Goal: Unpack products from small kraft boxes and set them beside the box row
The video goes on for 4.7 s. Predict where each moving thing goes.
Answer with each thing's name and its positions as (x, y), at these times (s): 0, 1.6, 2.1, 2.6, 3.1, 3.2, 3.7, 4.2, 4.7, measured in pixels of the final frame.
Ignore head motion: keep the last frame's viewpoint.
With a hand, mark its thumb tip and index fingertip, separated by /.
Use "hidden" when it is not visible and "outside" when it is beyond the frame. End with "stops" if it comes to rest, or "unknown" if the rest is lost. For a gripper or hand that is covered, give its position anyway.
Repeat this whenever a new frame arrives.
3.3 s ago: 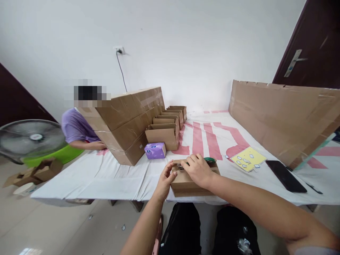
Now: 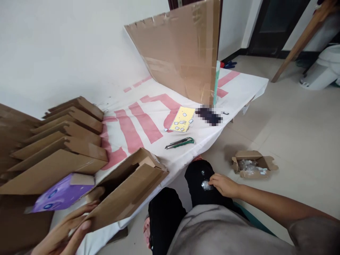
small kraft box: (126, 190) (109, 193) (111, 194) (104, 203) (91, 218) (70, 234) hidden hidden hidden
pink wet wipes pack: hidden hidden hidden (136, 175) (95, 184) (76, 180) (63, 133) (86, 138) (132, 137)
right hand: (215, 185)/(207, 186) (167, 179)/(157, 164) (171, 179)/(157, 166) (166, 181)/(159, 169) (149, 187)/(147, 166) (142, 191)/(141, 168) (53, 125)/(72, 121) (74, 128)/(92, 127) (146, 125)/(142, 128)

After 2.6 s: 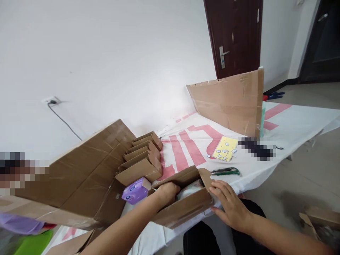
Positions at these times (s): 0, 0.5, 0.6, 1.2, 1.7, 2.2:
small kraft box: (183, 198) (174, 206) (170, 209) (155, 225) stops
pink wet wipes pack: (189, 190) (172, 185) (166, 177) (159, 148) (164, 152) (195, 156)
left hand: (182, 191)/(180, 190) (152, 180)/(156, 184) (143, 171)/(146, 176) (143, 140)/(143, 139) (154, 146)/(156, 147) (177, 187)/(167, 163)
right hand: (214, 205)/(209, 190) (198, 206)/(197, 184) (195, 205)/(193, 184) (160, 143)/(163, 141) (164, 145)/(168, 146) (208, 149)/(201, 151)

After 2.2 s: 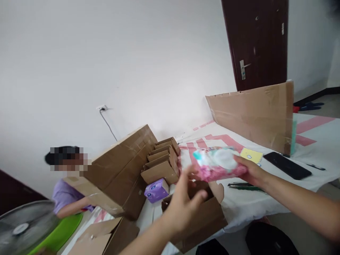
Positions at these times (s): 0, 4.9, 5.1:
small kraft box: (198, 218) hidden (157, 178)
pink wet wipes pack: (218, 164) (200, 209) (200, 209)
right hand: (231, 157)/(224, 159) (192, 175)/(191, 169) (192, 174)/(191, 169)

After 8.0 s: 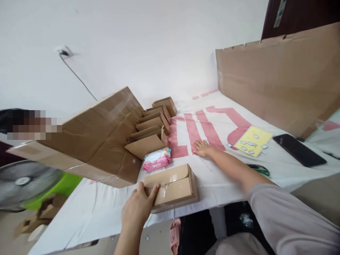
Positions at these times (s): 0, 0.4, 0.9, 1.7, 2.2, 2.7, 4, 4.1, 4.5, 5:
small kraft box: (171, 188) (195, 186) (209, 189) (210, 191) (211, 186) (211, 188) (210, 183) stops
green utility knife: (259, 170) (253, 164) (245, 156) (223, 178) (252, 170) (259, 172) stops
left hand: (157, 184)/(148, 192) (176, 181)/(170, 188) (182, 186)/(186, 176) (182, 187)/(186, 175) (184, 187)/(186, 175) (184, 188)/(186, 175) (184, 185)/(185, 174) (184, 185)/(185, 174) (184, 184)/(186, 173) (190, 187)/(183, 173)
right hand: (193, 153)/(193, 145) (225, 166)/(221, 159) (248, 161)/(239, 154) (229, 176)/(220, 180) (255, 171)/(246, 165) (197, 182)/(193, 176) (220, 199)/(221, 205) (233, 217)/(235, 223) (267, 232)/(256, 217) (258, 212)/(253, 212)

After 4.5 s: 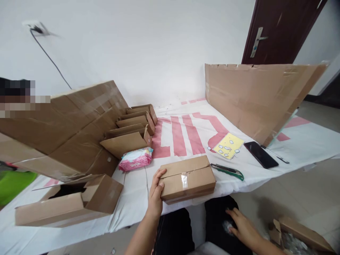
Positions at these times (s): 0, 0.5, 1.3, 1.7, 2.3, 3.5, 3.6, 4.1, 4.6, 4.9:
small kraft box: (187, 179) (186, 179) (190, 181) (191, 185) (191, 199) (184, 198) (183, 197) (183, 195) (183, 186) (180, 176)
left hand: (161, 182)/(164, 171) (166, 184)/(161, 170) (187, 195)/(185, 200) (187, 186)/(187, 194) (191, 215)/(186, 227) (170, 226)/(175, 218) (169, 223)/(173, 215) (160, 214)/(168, 204) (167, 220)/(176, 196) (166, 199)/(177, 193)
right hand: (233, 227)/(226, 215) (226, 207)/(222, 207) (223, 214)/(218, 215) (222, 216)/(217, 217) (230, 201)/(225, 197) (205, 202)/(196, 187) (203, 210)/(195, 187) (211, 205)/(211, 187) (223, 179)/(217, 167) (205, 191)/(205, 175)

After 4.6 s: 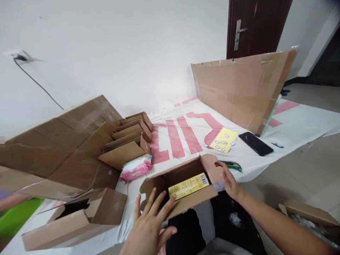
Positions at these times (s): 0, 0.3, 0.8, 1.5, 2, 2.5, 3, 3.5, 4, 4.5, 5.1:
small kraft box: (182, 186) (178, 178) (177, 188) (176, 184) (171, 183) (171, 183) (171, 183) (153, 180) (134, 182) (134, 174) (132, 173)
yellow snack box: (189, 186) (189, 186) (189, 185) (182, 168) (149, 125) (158, 130) (215, 147) (178, 192) (165, 184) (163, 179) (163, 176)
left hand: (171, 221)/(176, 196) (164, 201)/(175, 194) (179, 195)/(186, 180) (167, 176)/(176, 160) (144, 119)/(137, 111) (155, 124)/(148, 119) (118, 179)/(122, 157) (154, 199)/(139, 192) (152, 194)/(146, 192) (148, 184)/(142, 187) (148, 183)/(140, 186)
right hand: (220, 174)/(214, 163) (206, 188)/(204, 172) (205, 188)/(202, 176) (205, 189)/(200, 176) (196, 122)/(195, 126) (164, 130)/(167, 120) (228, 146)/(215, 141) (192, 189)/(183, 178) (177, 181)/(168, 177) (176, 179)/(168, 176) (176, 176)/(168, 174)

